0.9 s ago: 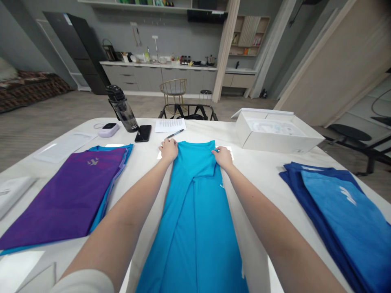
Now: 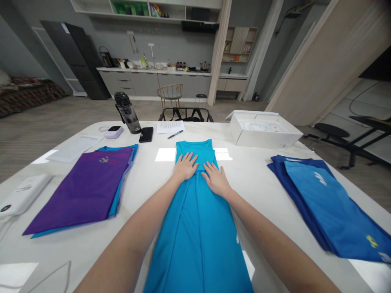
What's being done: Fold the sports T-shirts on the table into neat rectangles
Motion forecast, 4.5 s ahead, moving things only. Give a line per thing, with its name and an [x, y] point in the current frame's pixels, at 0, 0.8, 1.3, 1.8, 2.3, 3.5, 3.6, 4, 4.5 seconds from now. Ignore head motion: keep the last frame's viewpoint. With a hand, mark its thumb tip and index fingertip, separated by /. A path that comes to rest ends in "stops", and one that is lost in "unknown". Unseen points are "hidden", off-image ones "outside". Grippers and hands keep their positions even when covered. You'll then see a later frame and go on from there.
turquoise T-shirt with white print: [197, 203] [199, 211] [197, 208] [198, 214] [199, 225] [200, 220] [201, 221] [201, 224] [203, 232]
left hand: [198, 164]/[197, 156] [182, 219]/[179, 215] [171, 248]/[168, 249] outside outside outside outside outside outside
right hand: [202, 173]/[203, 163] [201, 177]/[201, 169] [181, 226]/[175, 224] [182, 240]/[178, 234] [193, 246]/[186, 244] [211, 278]/[194, 280] [213, 280]/[194, 285] outside outside

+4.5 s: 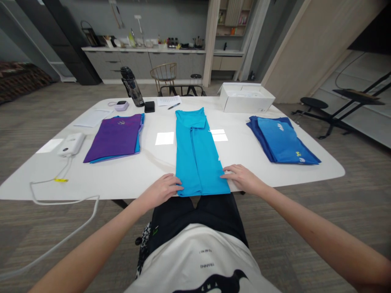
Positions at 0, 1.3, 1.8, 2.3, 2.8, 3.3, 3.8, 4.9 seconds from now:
turquoise T-shirt with white print: [197, 148] [194, 135] [194, 126] [193, 115] [193, 125] [193, 124] [193, 125] [191, 121]
left hand: [178, 191]/[184, 190] [184, 135]/[184, 135] [181, 118]/[183, 118] [181, 95]/[182, 97] [179, 107]/[178, 109] [178, 109]/[178, 106] [191, 115]/[189, 112] [193, 131]/[191, 124]
right hand: [231, 178]/[219, 178] [209, 136]/[211, 141] [210, 116]/[208, 119] [204, 96]/[203, 100] [203, 106]/[205, 108] [203, 107]/[204, 106] [194, 113]/[196, 110] [196, 128]/[198, 122]

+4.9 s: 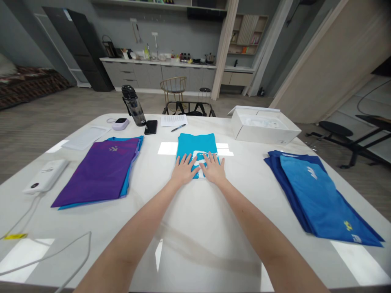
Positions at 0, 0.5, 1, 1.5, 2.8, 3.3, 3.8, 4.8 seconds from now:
turquoise T-shirt with white print: [197, 155] [197, 156] [198, 157] [196, 176] [193, 192] [195, 199] [210, 205] outside
left hand: [198, 168]/[196, 157] [189, 180]/[188, 167] [174, 178]/[179, 176] [169, 201]/[174, 200] [177, 167]/[171, 165] [179, 169]/[176, 167] [191, 161]/[189, 163] [331, 192]/[319, 191]
right hand: [201, 163]/[204, 154] [209, 177]/[211, 166] [222, 179]/[219, 176] [226, 199]/[221, 198] [206, 163]/[210, 165] [210, 171]/[212, 168] [236, 168]/[232, 170] outside

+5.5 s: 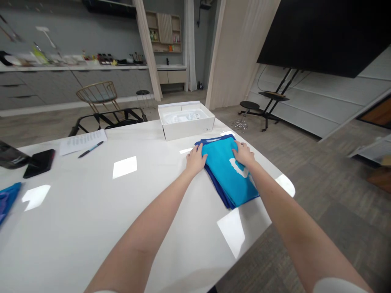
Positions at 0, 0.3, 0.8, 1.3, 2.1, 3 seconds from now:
purple T-shirt with pink-striped sleeve: outside outside outside outside outside [67, 250]
left hand: [205, 153]/[201, 143] [204, 157]/[202, 148] [140, 188]/[143, 178] outside outside [94, 202]/[85, 194]
right hand: [233, 148]/[236, 140] [229, 149]/[230, 142] [158, 182]/[158, 183] [62, 238]/[66, 239] [25, 247]/[24, 235] outside/[108, 281]

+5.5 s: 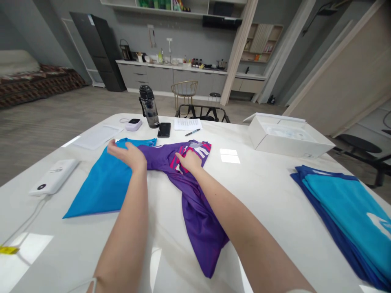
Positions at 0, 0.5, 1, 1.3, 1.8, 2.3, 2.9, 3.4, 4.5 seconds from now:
purple T-shirt with pink-striped sleeve: [191, 186] [195, 186] [209, 170] [210, 169] [210, 169] [212, 165] [212, 167] [214, 167] [213, 183]
left hand: [127, 144]/[126, 136] [173, 156]/[171, 151] [189, 161]/[181, 153] [187, 152]/[180, 147] [196, 151]/[190, 145] [197, 144]/[192, 139] [220, 171]/[217, 160] [219, 171]/[220, 165] [200, 236]/[215, 238]
right hand: [177, 153]/[184, 154] [199, 151]/[200, 150] [270, 163]/[270, 164] [276, 163]/[276, 161] [228, 152]/[230, 149] [228, 150]/[231, 144] [231, 156]/[230, 154] [231, 187]/[234, 182] [224, 219]/[222, 214]

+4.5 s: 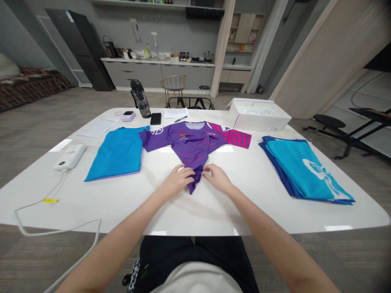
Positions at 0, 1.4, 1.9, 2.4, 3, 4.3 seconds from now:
purple T-shirt with pink-striped sleeve: [194, 148] [195, 149] [198, 170] stops
left hand: [186, 181]/[196, 182] [146, 153]/[144, 152] [156, 215]/[162, 211] [152, 219]/[155, 214] [168, 212]/[168, 209] [184, 187]/[182, 172]
right hand: [205, 174]/[203, 171] [240, 169]/[237, 167] [247, 214]/[242, 208] [262, 224]/[256, 220] [265, 220]/[265, 219] [238, 193]/[240, 181]

